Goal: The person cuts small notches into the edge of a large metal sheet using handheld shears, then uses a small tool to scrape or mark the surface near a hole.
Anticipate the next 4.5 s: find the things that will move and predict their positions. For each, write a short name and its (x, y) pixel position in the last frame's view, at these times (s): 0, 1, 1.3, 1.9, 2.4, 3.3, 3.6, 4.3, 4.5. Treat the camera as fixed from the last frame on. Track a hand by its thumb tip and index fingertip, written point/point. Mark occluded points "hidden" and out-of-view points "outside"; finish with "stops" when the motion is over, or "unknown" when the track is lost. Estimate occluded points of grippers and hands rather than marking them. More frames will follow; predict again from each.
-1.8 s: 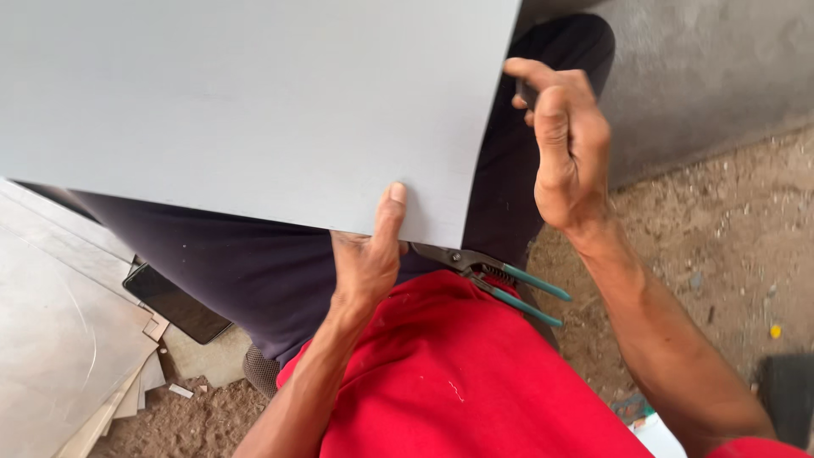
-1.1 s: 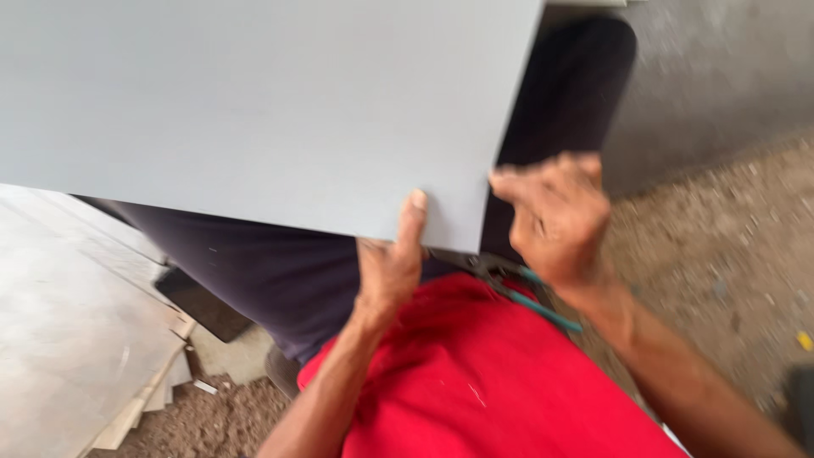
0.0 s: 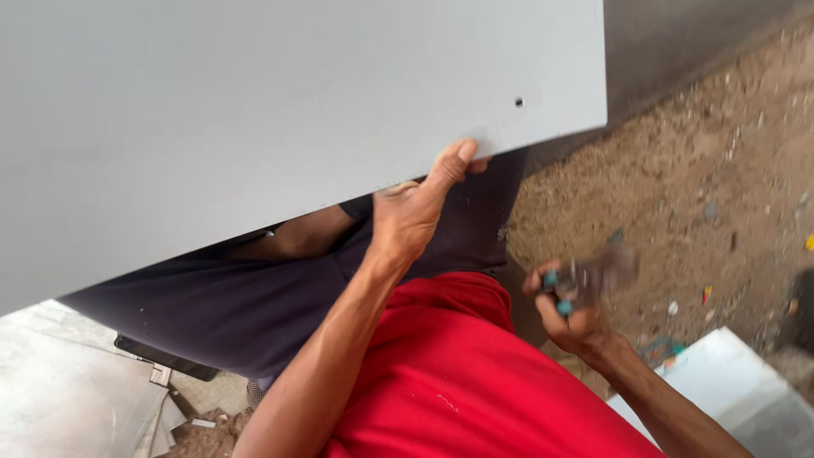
large grey metal sheet: (254, 89) (293, 102) (140, 185) (28, 286) (43, 272) (28, 255) (5, 273) outside outside
teal-handled metal shears: (579, 280) (519, 229) (489, 270) (311, 310) (309, 319) (279, 322) (342, 342) (306, 294) (269, 256)
small rectangular metal offcut: hidden hidden hidden hidden hidden (151, 376) (56, 405) hidden hidden
left hand: (469, 153)/(470, 147) (464, 145)/(467, 140) (134, 277)/(138, 262) (132, 383)/(147, 374) (141, 383)/(153, 382) (164, 395)/(157, 397) (65, 392)/(34, 394) (38, 425)/(23, 380) (43, 429)/(18, 377)
right hand: (540, 303)/(526, 286) (527, 306)/(513, 291) (512, 311)/(495, 285) (361, 378)/(329, 326) (347, 379)/(341, 363) (311, 362)/(325, 354) (371, 367)/(375, 355) (369, 344)/(322, 318) (334, 301)/(310, 284)

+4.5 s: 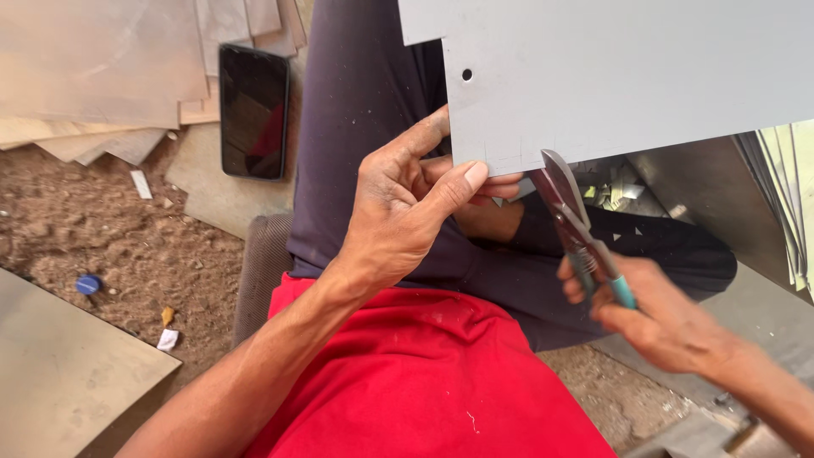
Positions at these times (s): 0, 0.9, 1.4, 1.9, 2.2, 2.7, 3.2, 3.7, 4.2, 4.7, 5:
large grey metal sheet: (604, 57) (642, 23) (701, 132) (682, 129) (695, 136) (631, 63) (606, 62) (593, 75) (576, 75) (538, 78) (575, 79)
teal-handled metal shears: (580, 235) (589, 268) (594, 318) (585, 309) (600, 313) (542, 283) (592, 279) (597, 247) (608, 241) (547, 254) (592, 262)
left hand: (476, 168)/(475, 102) (606, 163)/(596, 144) (714, 270)/(701, 267) (688, 273)/(679, 268) (710, 275)/(696, 272) (585, 189)/(570, 165) (561, 197)/(548, 181) (550, 164)/(553, 162) (553, 164)/(553, 155) (545, 178)/(544, 163) (555, 164)/(552, 169)
right hand: (606, 316)/(564, 274) (615, 329)/(589, 296) (596, 358)/(596, 307) (588, 343)/(586, 317) (605, 338)/(599, 316) (604, 319)/(597, 317) (599, 324)/(581, 311) (639, 322)/(606, 285) (656, 307)/(651, 304) (543, 315)/(532, 295) (616, 311)/(596, 281)

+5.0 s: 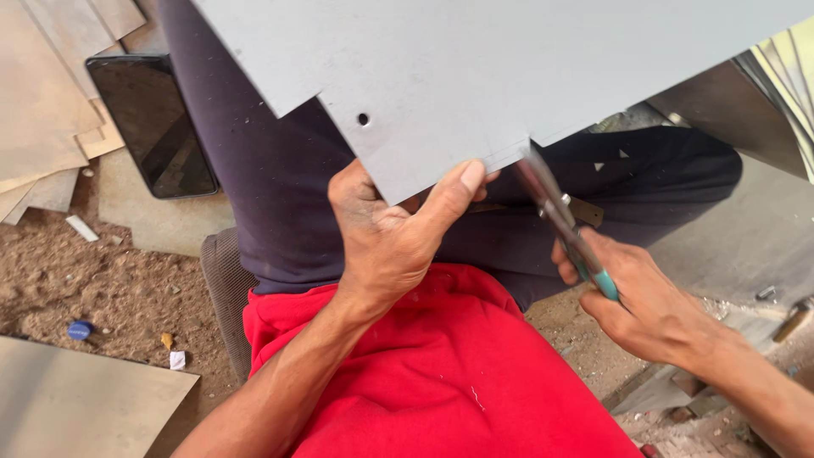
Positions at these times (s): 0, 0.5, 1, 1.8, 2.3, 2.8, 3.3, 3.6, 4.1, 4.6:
large grey metal sheet: (477, 57) (474, 68) (435, 55) (525, 40) outside outside (804, 100) outside (667, 47) (739, 25)
teal-handled metal shears: (566, 226) (566, 210) (499, 226) (479, 223) (461, 265) (453, 280) (447, 305) stops
left hand: (474, 167)/(474, 170) (467, 164)/(462, 160) (479, 162)/(467, 155) (431, 183)/(429, 147) (349, 99)/(342, 89) unknown
right hand: (589, 289)/(566, 258) (607, 283)/(586, 265) (496, 304)/(487, 287) (504, 299)/(491, 289) (505, 329)/(507, 307) (449, 285)/(438, 259) (465, 290)/(434, 244) (559, 321)/(540, 320) (510, 383)/(507, 377) (674, 302)/(658, 293)

